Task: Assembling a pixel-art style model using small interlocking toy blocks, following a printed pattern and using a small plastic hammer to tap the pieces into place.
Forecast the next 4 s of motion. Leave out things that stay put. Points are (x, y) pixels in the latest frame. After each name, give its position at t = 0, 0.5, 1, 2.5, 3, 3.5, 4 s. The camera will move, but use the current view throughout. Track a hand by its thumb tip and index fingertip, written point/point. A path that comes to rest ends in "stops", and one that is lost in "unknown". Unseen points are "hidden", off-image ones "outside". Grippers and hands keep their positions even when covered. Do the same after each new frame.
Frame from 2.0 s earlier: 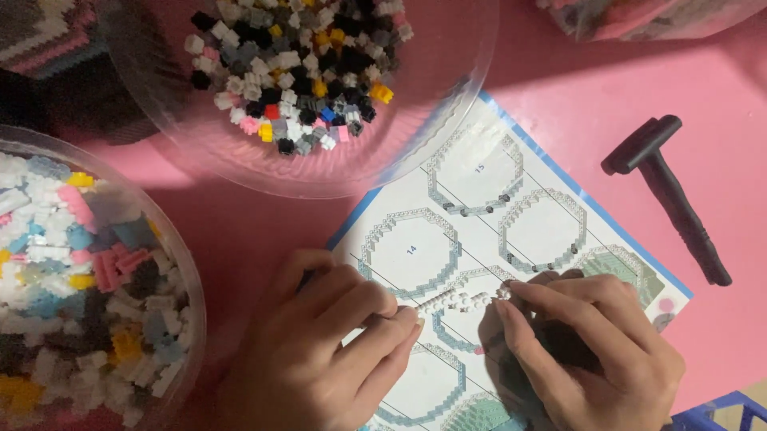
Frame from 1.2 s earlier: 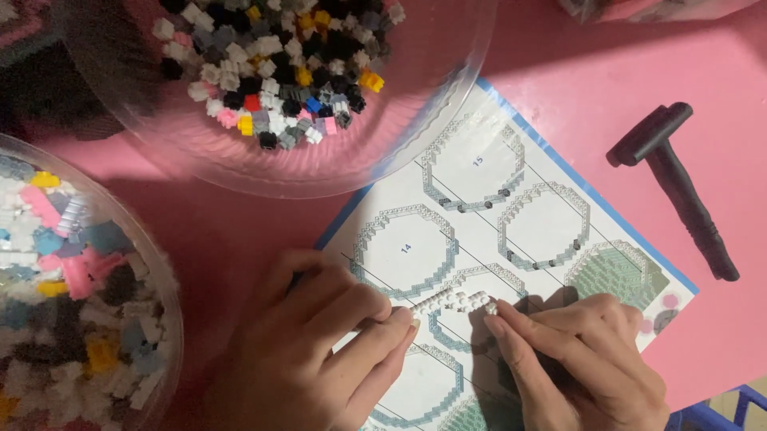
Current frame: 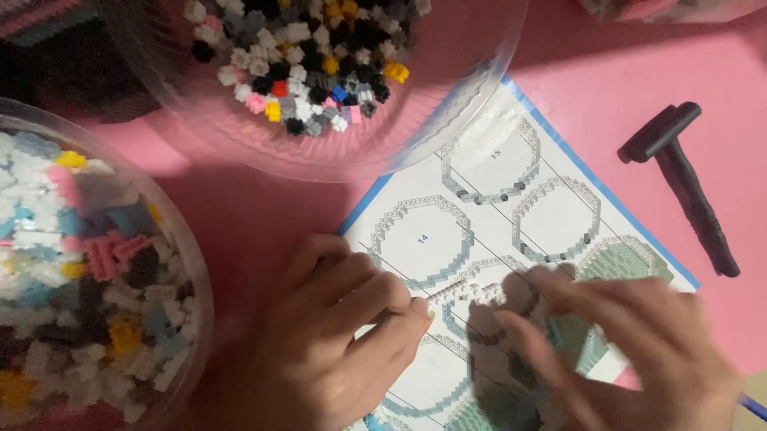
small black plastic hammer: (683, 180) (703, 231) (579, 353) (686, 152) stops
white and blue ring-shaped block model: (458, 291) (454, 299) (459, 301) (443, 236) (433, 238) stops
left hand: (415, 342)/(422, 312) (406, 328)/(416, 323) (418, 325)/(415, 330) (390, 271)/(401, 236) (386, 271)/(395, 242) (386, 263)/(398, 229) (387, 266)/(399, 234)
right hand: (522, 318)/(534, 299) (721, 302)/(725, 299) (612, 378)/(621, 368) (612, 282)/(613, 265) (514, 274)/(476, 262) (496, 265)/(459, 241) (511, 264)/(470, 253)

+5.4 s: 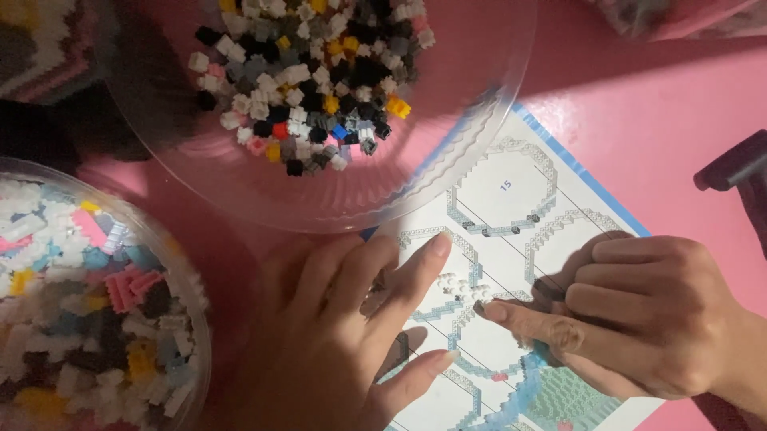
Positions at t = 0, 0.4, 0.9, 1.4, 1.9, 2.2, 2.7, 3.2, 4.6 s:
small white toy block: hidden hidden hidden hidden hidden hidden (425, 265) hidden (499, 294)
left hand: (440, 361)/(427, 246) (443, 371)/(430, 240) (447, 369)/(437, 245) (433, 364)/(415, 273) (438, 366)/(432, 277) (442, 359)/(429, 278) (427, 366)/(415, 271) (437, 368)/(434, 261) (436, 349)/(438, 248)
right hand: (542, 314)/(496, 302) (534, 324)/(503, 309) (546, 320)/(512, 308) (367, 324)/(301, 297) (169, 316)/(156, 277) (181, 310)/(176, 265) (471, 296)/(433, 256) (607, 305)/(595, 274) (507, 321)/(511, 270)

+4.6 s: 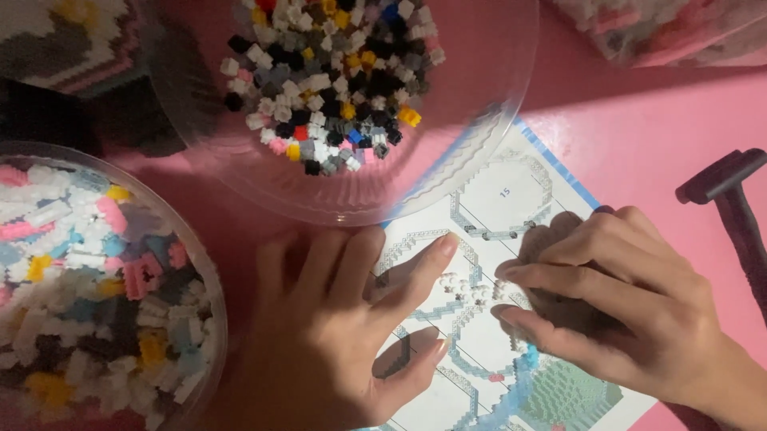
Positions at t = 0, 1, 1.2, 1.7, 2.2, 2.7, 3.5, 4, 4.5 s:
small black plastic hammer: (741, 215) (741, 215) (741, 215) (741, 215) (741, 215) (741, 215) (735, 239) (589, 347) (568, 336)
left hand: (438, 344)/(444, 245) (434, 338)/(441, 242) (436, 337)/(442, 241) (438, 341)/(441, 243) (431, 319)/(440, 240) (435, 316)/(437, 234) (423, 318)/(439, 249) (419, 326)/(440, 254) (421, 319)/(439, 248)
right hand: (505, 319)/(510, 269) (498, 328)/(502, 293) (500, 325)/(507, 295) (496, 319)/(498, 292) (503, 320)/(504, 294) (511, 328)/(508, 300) (667, 301)/(715, 276) (678, 401)/(676, 393) (669, 391)/(662, 376)

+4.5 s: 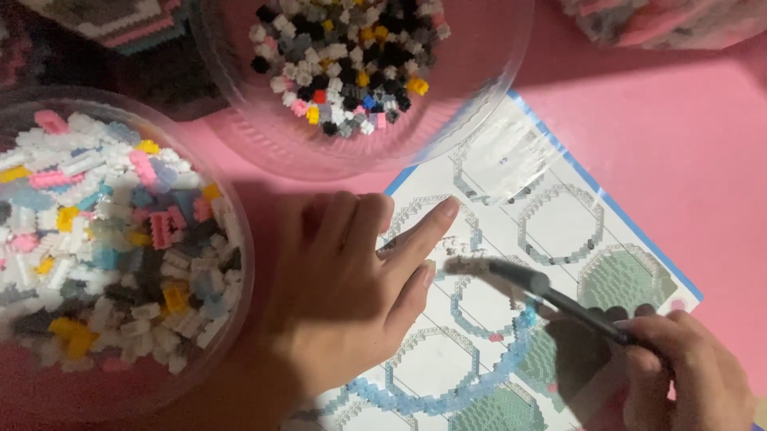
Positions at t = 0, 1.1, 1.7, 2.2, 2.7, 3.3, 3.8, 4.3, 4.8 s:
small black plastic hammer: (563, 303) (664, 213) (658, 205) (658, 206) (653, 205) (637, 174) stops
left hand: (430, 275)/(448, 204) (433, 274)/(447, 198) (429, 271)/(453, 199) (436, 269)/(453, 195) (425, 275)/(445, 204) (415, 286)/(414, 234) (413, 283)/(402, 231) (417, 282)/(438, 212) (423, 277)/(442, 206)
right hand: (657, 351)/(651, 340) (683, 282)/(692, 279) (679, 283)/(684, 273) (677, 278)/(685, 271) (656, 272)/(676, 256) (219, 294)/(225, 268) (203, 226)/(214, 230) (456, 209)/(462, 196) (538, 230)/(542, 216)

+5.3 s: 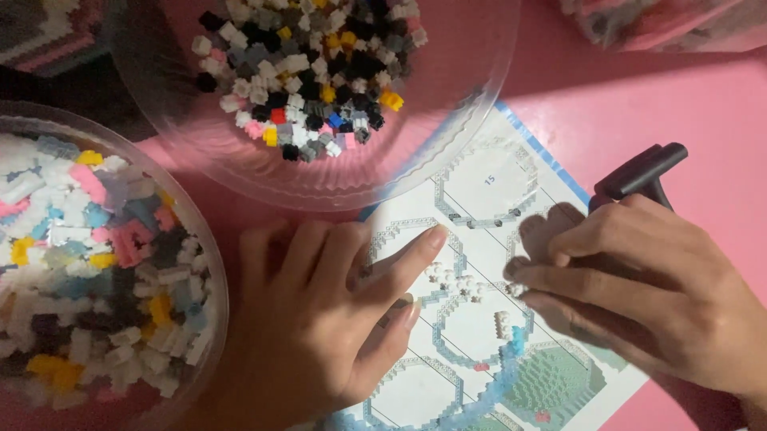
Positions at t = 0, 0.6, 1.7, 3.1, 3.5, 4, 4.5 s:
long white toy block: (515, 289) (512, 263) (513, 286) (508, 289) (492, 309) stops
left hand: (409, 310)/(430, 232) (419, 329)/(446, 286) (426, 349)/(451, 281) (431, 360)/(449, 285) (429, 353)/(449, 285) (429, 347)/(451, 280) (432, 347)/(452, 279)
right hand: (531, 319)/(519, 266) (510, 277)/(533, 255) (526, 326)/(507, 260) (512, 317)/(515, 267) (500, 337)/(506, 284) (504, 335)/(504, 283) (508, 336)/(504, 283)

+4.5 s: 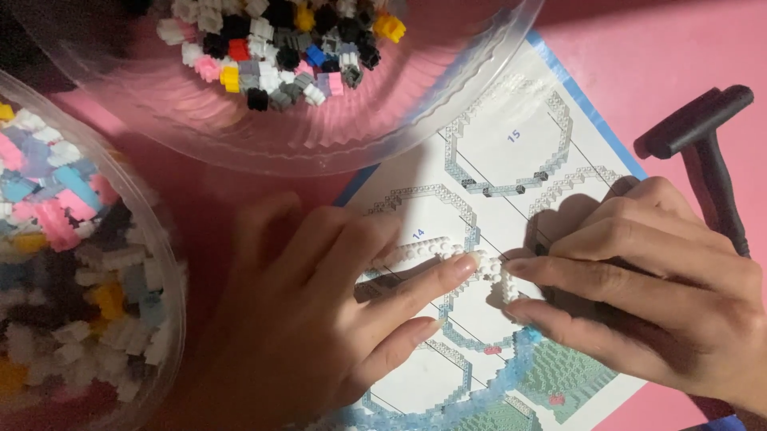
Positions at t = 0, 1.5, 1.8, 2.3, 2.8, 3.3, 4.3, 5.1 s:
small black plastic hammer: (712, 180) (712, 180) (716, 208) (577, 273) (608, 305) (743, 235) (734, 204) (737, 213)
long white toy block: (508, 285) (505, 324) stops
left hand: (435, 333)/(459, 258) (428, 331)/(468, 278) (423, 344)/(463, 287) (416, 339)/(454, 285) (419, 339)/(456, 280) (413, 342)/(456, 293) (407, 329)/(443, 254) (400, 321)/(419, 253)
right hand: (522, 320)/(519, 261) (594, 353)/(644, 269) (752, 270)/outside (624, 344)/(632, 326) (670, 357)/(689, 350) (762, 322)/outside (750, 268)/outside (736, 274)/outside

